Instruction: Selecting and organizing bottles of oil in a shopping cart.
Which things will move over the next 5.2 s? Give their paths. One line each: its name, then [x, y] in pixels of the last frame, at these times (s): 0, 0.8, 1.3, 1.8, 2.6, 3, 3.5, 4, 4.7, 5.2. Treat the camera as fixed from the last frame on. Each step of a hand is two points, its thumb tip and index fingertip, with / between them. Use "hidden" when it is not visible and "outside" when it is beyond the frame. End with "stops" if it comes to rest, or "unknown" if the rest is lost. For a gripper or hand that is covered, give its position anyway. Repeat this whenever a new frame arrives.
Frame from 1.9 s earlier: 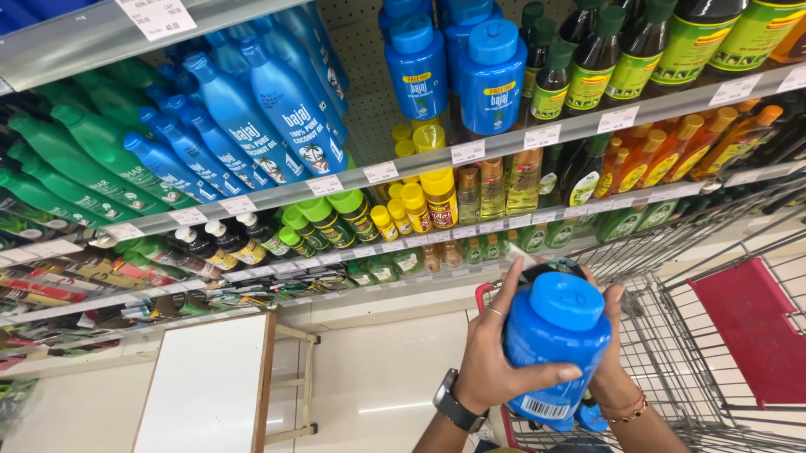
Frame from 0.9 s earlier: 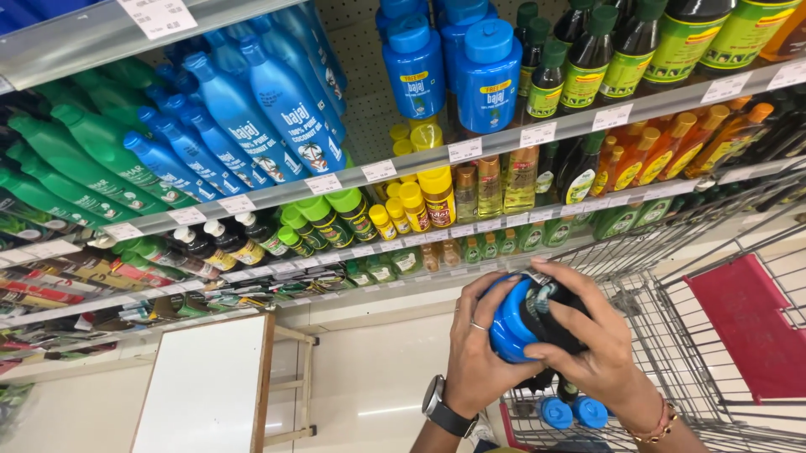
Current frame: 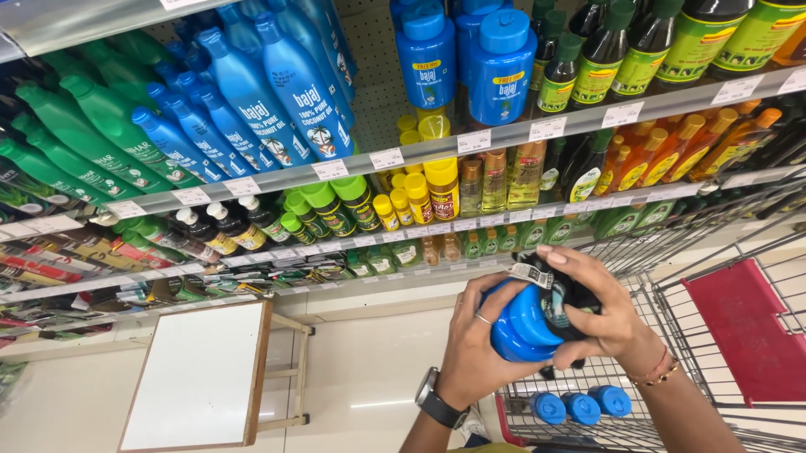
large blue Bajaj coconut oil jar: [524, 322] [505, 299] [512, 313] [521, 302] [501, 286] [502, 295] [509, 310] [506, 302] stops
black patterned cloth: [567, 308] [538, 321] [534, 381] [524, 383] [548, 309] [528, 294] [548, 296] [553, 302] [553, 302] [544, 332]
left hand: [550, 357]/[522, 282] [534, 327]/[491, 260] [537, 346]/[486, 257] [534, 344]/[494, 251] [534, 324]/[450, 245] [536, 342]/[467, 255] [536, 355]/[490, 272] [527, 345]/[487, 271] [533, 343]/[486, 266] [530, 351]/[466, 256]
right hand: [560, 367]/[573, 311] [555, 346]/[543, 295] [561, 283]/[532, 275] [562, 296]/[529, 289] [573, 327]/[559, 276] [512, 329]/[529, 290] [532, 322]/[550, 274] [508, 306]/[556, 267] [511, 294]/[548, 271] [553, 293]/[554, 252]

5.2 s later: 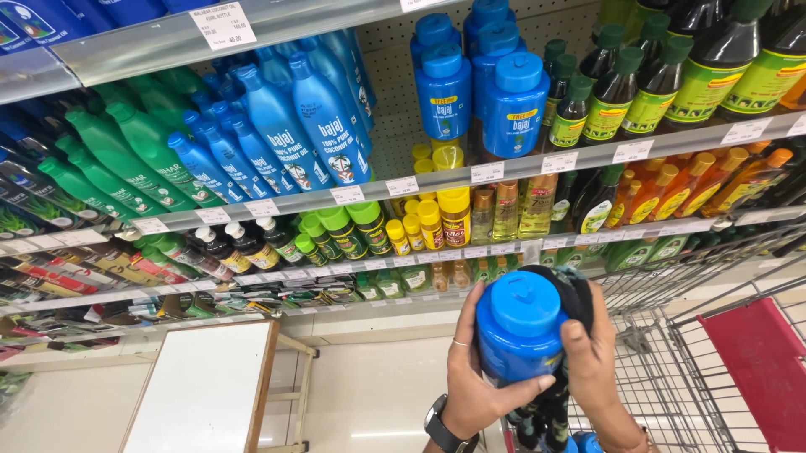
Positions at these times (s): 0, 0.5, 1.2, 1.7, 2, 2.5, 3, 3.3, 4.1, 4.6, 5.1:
large blue Bajaj coconut oil jar: [521, 328] [525, 332] [530, 332] [511, 323] [511, 324] [494, 326] [492, 327] [490, 309] [469, 163] [452, 111] [451, 113]
black patterned cloth: [563, 359] [540, 390] [535, 367] [534, 332] [522, 331] [504, 330] stops
left hand: [545, 379]/[481, 281] [546, 379]/[475, 283] [558, 375]/[496, 295] [535, 367]/[498, 306] [533, 368]/[495, 305] [515, 367]/[477, 309] [510, 365]/[477, 309] [505, 351]/[471, 289] [477, 207]/[429, 148] [457, 148]/[417, 92] [457, 147]/[417, 97]
right hand: [567, 322]/[568, 280] [565, 309]/[535, 302] [565, 331]/[557, 318] [554, 319]/[545, 321] [552, 323]/[545, 319] [532, 324]/[520, 314] [532, 323]/[513, 319] [531, 315]/[517, 301] [456, 202]/[502, 134] [448, 154]/[496, 91] [448, 158]/[490, 99]

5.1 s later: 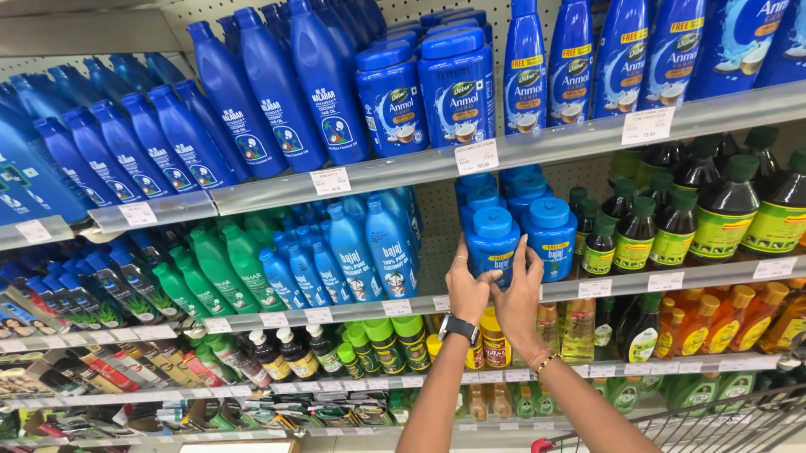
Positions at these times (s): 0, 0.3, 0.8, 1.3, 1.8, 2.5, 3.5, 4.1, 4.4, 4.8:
left hand: [498, 274]/[463, 231] [499, 275]/[464, 234] [504, 276]/[453, 238] [505, 276]/[454, 239] [502, 275]/[453, 238] [503, 274]/[455, 238] [517, 274]/[457, 238] [520, 284]/[460, 252] [521, 328]/[485, 294] [542, 368]/[507, 331]
right hand: [489, 283]/[526, 236] [492, 285]/[524, 239] [531, 278]/[550, 256] [528, 270]/[570, 241] [529, 269]/[568, 239] [532, 268]/[571, 238] [526, 271]/[575, 235] [532, 287]/[576, 255] [531, 333]/[558, 305] [550, 368]/[574, 339]

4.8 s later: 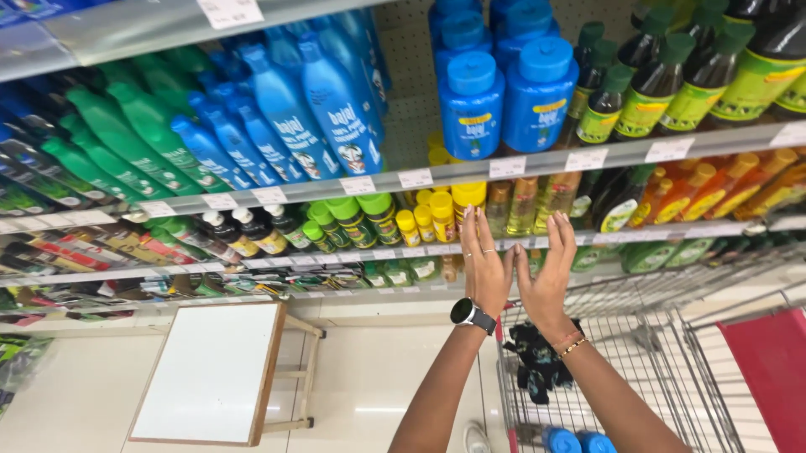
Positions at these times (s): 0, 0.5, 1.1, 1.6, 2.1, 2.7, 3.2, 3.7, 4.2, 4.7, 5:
black patterned cloth: [538, 359] [538, 359] [538, 359] [538, 359] [538, 359] [538, 359] [538, 359] [572, 344] [593, 368] [595, 410] [586, 415]
small blue oil jar: hidden [631, 429] [631, 429] [631, 429] [631, 429] [631, 429] [631, 429] [631, 429] [631, 429] [631, 429] [617, 437]
left hand: [512, 246]/[478, 210] [529, 288]/[502, 252] [537, 316]/[514, 282] [538, 336]/[524, 307] [548, 375]/[532, 346] [553, 391]/[530, 362] [556, 388]/[526, 357] [557, 391]/[553, 378] [608, 408]/[599, 412] outside/[597, 448] outside
right hand: [521, 247]/[551, 218] [537, 288]/[562, 261] [541, 317]/[563, 290] [545, 332]/[567, 306] [554, 371]/[574, 344] [560, 390]/[568, 363] [558, 386]/[560, 367] [567, 378]/[567, 370] [594, 378]/[607, 376] [630, 449]/[616, 429] outside/[604, 436]

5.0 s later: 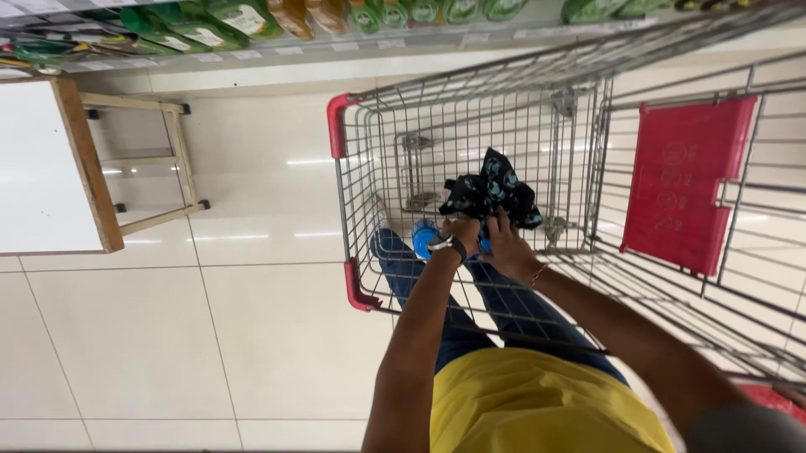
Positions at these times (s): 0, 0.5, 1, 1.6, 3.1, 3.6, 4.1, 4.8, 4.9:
small blue oil jar: [487, 240] [496, 212] [459, 225] [415, 301] outside outside outside outside outside
left hand: [473, 241]/[475, 230] [493, 237]/[488, 187] [479, 211]/[447, 166] [454, 214]/[413, 141] [13, 264]/outside [32, 258]/outside [122, 217]/[18, 109] outside outside
right hand: [480, 259]/[490, 218] [490, 207]/[508, 188] [473, 189]/[477, 154] [431, 186]/[438, 143] [138, 237]/[73, 58] [175, 204]/[134, 50] [112, 226]/outside outside unknown

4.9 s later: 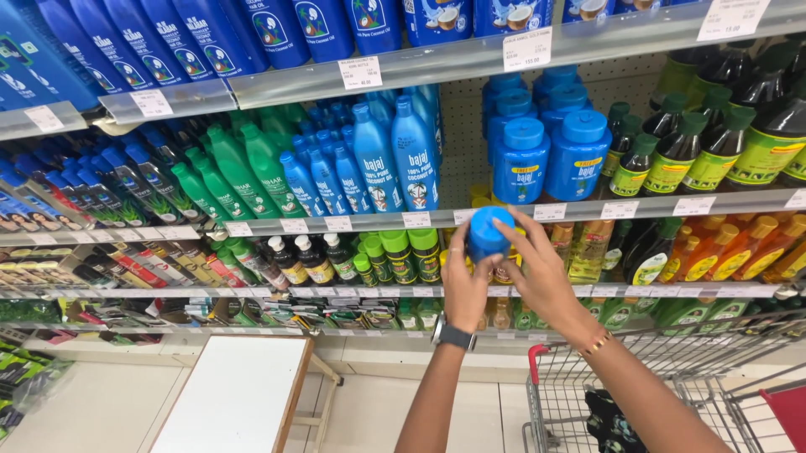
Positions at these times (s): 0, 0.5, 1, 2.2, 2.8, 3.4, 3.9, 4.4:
small blue oil jar: [489, 235] [469, 169] [469, 168] [470, 155] [471, 156] [471, 156] hidden hidden
left hand: [496, 255]/[468, 220] [471, 188]/[447, 162] [469, 182]/[449, 159] [470, 176]/[448, 155] [476, 195]/[458, 168] [547, 328]/[542, 296] outside/[584, 421] outside
right hand: [502, 263]/[497, 222] [483, 207]/[473, 161] [484, 199]/[474, 164] [483, 204]/[473, 173] [489, 216]/[478, 180] [553, 324]/[551, 300] [599, 443]/[590, 422] outside

